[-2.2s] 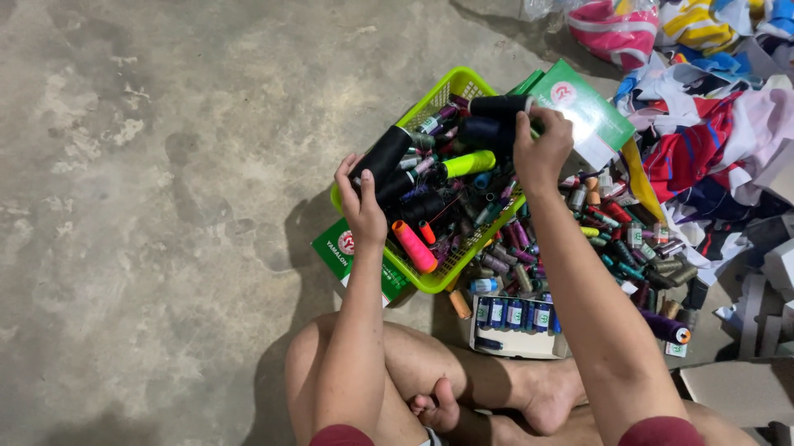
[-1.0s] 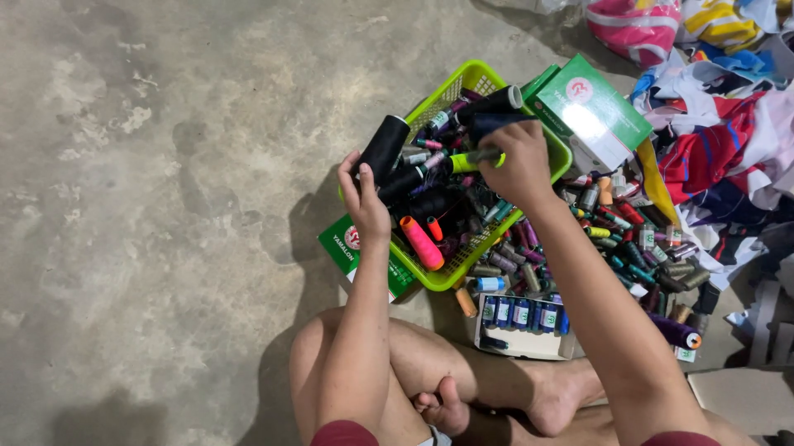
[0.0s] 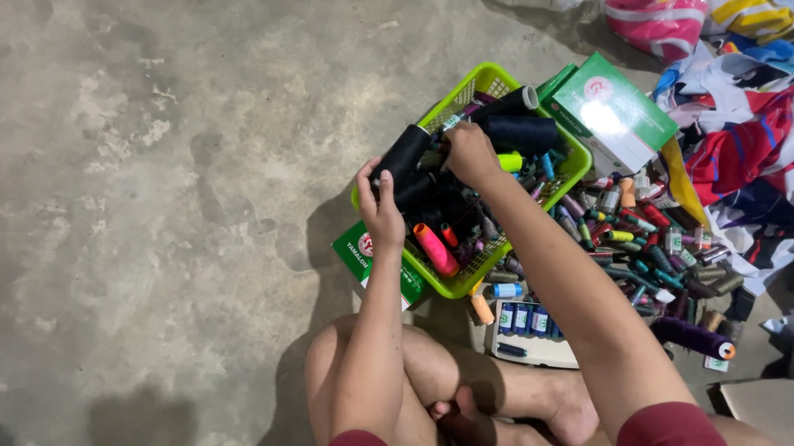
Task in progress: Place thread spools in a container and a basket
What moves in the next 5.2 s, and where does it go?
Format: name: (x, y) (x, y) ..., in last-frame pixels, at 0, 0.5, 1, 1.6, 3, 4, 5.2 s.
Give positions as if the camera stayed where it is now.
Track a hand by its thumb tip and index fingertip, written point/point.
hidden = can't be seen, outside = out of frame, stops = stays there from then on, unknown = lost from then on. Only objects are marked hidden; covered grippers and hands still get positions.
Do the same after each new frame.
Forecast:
large black thread cone with white core: (403, 154) (403, 156) (402, 156) (432, 169) (447, 181) stops
small purple thread spool: hidden hidden hidden (514, 178) (493, 221) stops
left hand: (382, 170)/(377, 156) (382, 171)/(376, 156) (383, 169)/(377, 155) (427, 179)/(416, 162) (526, 270)/(519, 260) (534, 375)/(527, 363) (564, 371)/(566, 366)
right hand: (454, 150)/(447, 145) (446, 147)/(442, 139) (446, 131)/(449, 129) (541, 181)/(535, 174) (579, 277)/(585, 258) (620, 388)/(627, 373) (656, 347)/(663, 343)

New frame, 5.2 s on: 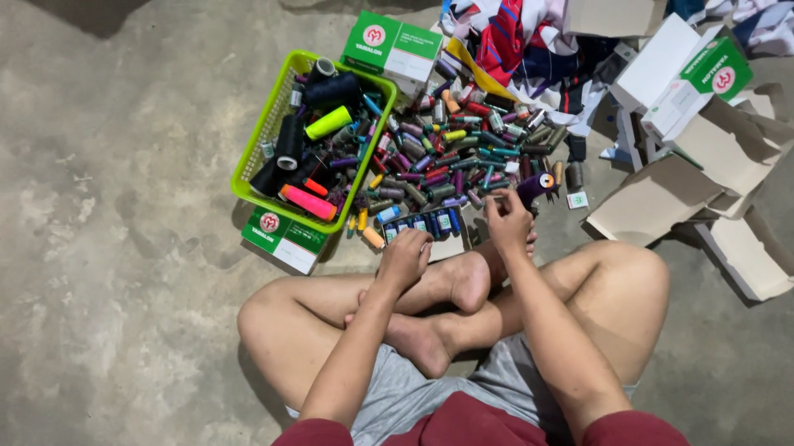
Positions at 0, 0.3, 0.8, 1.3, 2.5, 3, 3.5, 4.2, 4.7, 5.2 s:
left hand: (430, 245)/(430, 240) (425, 242)/(427, 237) (424, 256)/(425, 251) (441, 234)/(442, 227) (494, 175)/(497, 163) (492, 189)/(493, 176) (419, 249)/(416, 237) (428, 196)/(430, 187) stops
right hand: (490, 197)/(493, 192) (486, 194)/(487, 197) (473, 223)/(478, 214) (492, 216)/(487, 204) (589, 160)/(583, 167) (588, 155)/(583, 162) (567, 181)/(564, 196) (466, 218)/(478, 215) stops

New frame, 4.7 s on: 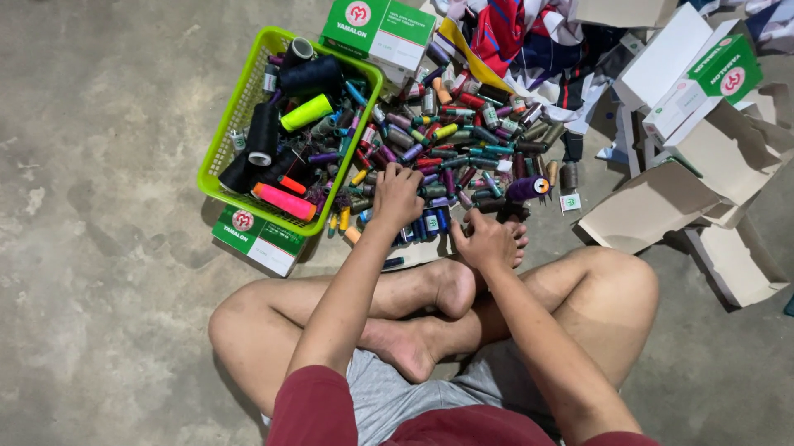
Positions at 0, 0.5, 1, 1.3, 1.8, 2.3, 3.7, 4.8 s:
small lavender thread spool: (411, 154) (412, 155) (418, 204) (428, 265) (478, 213) (466, 212) (454, 139) (454, 139)
left hand: (416, 197)/(420, 181) (419, 191)/(418, 181) (413, 215)/(410, 201) (418, 273)/(419, 259) (418, 275)/(420, 259) (421, 272)/(422, 262) (419, 270)/(420, 262) (385, 274)/(386, 264)
right hand: (454, 224)/(468, 223) (456, 223)/(470, 224) (452, 231)/(463, 227) (446, 255)/(442, 232) (490, 212)/(489, 212) (470, 217)/(473, 212) (462, 218)/(470, 218) (456, 261)/(457, 256)

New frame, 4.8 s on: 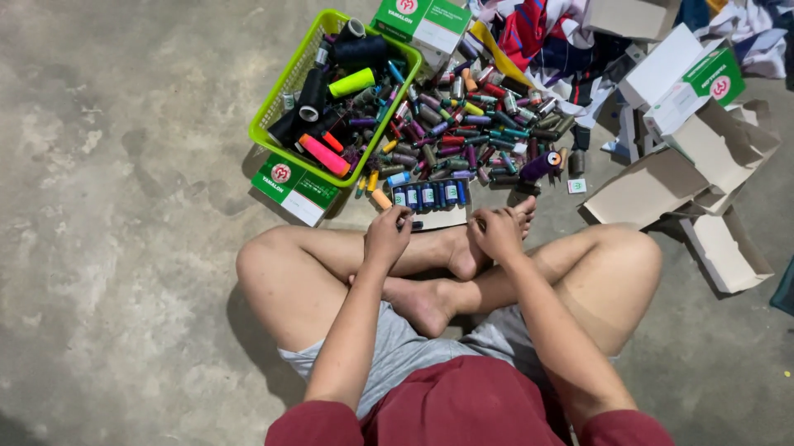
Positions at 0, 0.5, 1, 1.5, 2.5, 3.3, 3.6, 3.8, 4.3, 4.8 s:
small dark teal thread spool: hidden hidden hidden hidden hidden hidden hidden hidden (429, 94) (394, 201)
small navy thread spool: (413, 225) (419, 205) (415, 213) (411, 220) stops
left hand: (410, 219)/(411, 212) (420, 211)/(421, 203) (443, 193)/(435, 163) (423, 157)/(420, 140) (442, 107)/(423, 103) (420, 105)/(411, 104) (419, 102)/(411, 100) (417, 104)/(409, 101) (429, 107)/(424, 100) (405, 206)/(402, 198)
right hand: (472, 220)/(473, 217) (463, 212)/(460, 199) (469, 188)/(429, 184) (493, 179)/(496, 179) (488, 175)/(494, 181) (490, 175)/(495, 182) (490, 176)/(495, 182) (490, 177)/(494, 180) (491, 177)/(495, 181) (482, 185)/(485, 182)

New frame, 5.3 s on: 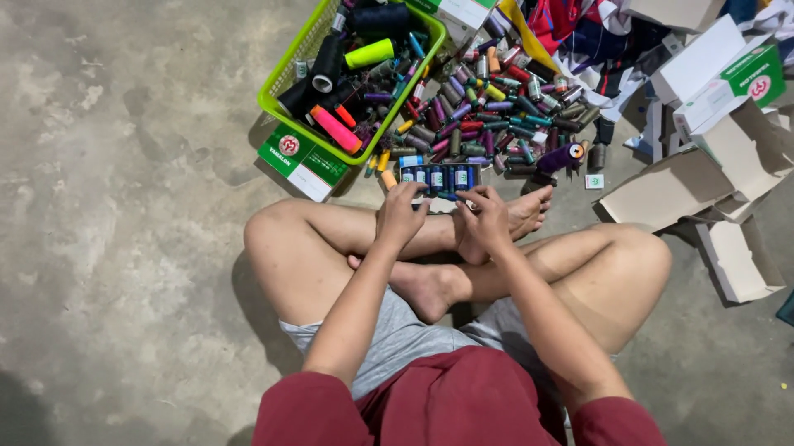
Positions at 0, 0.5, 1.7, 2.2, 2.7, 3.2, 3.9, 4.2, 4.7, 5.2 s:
left hand: (427, 200)/(428, 187) (407, 198)/(399, 186) (407, 201)/(408, 189) (408, 202)/(411, 198) (406, 204)/(410, 196) (406, 202)/(411, 195) (416, 197)/(411, 194) (425, 202)/(420, 200) (442, 218)/(432, 212) (459, 240)/(444, 225)
right hand: (460, 202)/(458, 191) (464, 203)/(466, 196) (455, 202)/(459, 198) (463, 198)/(473, 187) (462, 200)/(476, 188) (459, 201)/(469, 175) (460, 202)/(478, 172) (461, 216)/(468, 194) (449, 248)/(464, 213) (476, 272)/(484, 239)

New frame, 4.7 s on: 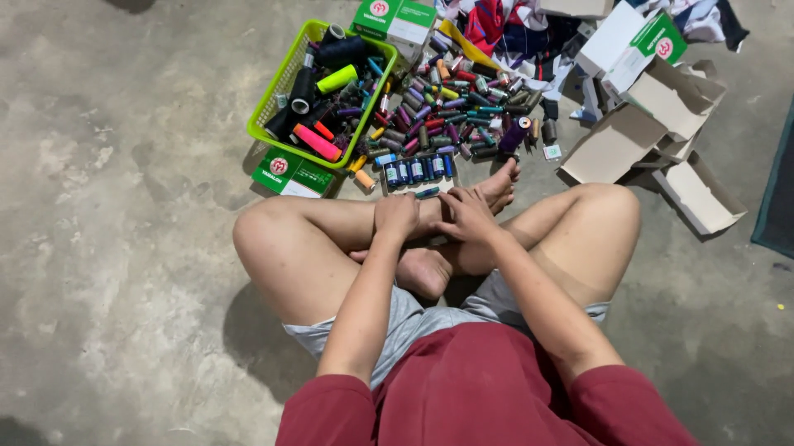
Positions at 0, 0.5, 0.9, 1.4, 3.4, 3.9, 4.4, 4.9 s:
green and white cardboard box lid: (613, 146) (613, 146) (613, 146) (613, 146) (613, 146) (613, 146) (629, 144) (669, 150)
left hand: (420, 200)/(411, 200) (436, 210)/(420, 202) (432, 228)/(420, 228) (390, 186)/(378, 180) (604, 112)/(610, 119) (607, 142)/(607, 105) (601, 146)/(613, 126) (619, 161)/(648, 140)
right hand: (430, 224)/(438, 192) (457, 236)/(456, 203) (454, 267)/(456, 233) (448, 192)/(453, 180) (661, 128)/(631, 110) (636, 153)/(672, 149) (626, 150)/(660, 157) (615, 154)/(640, 150)

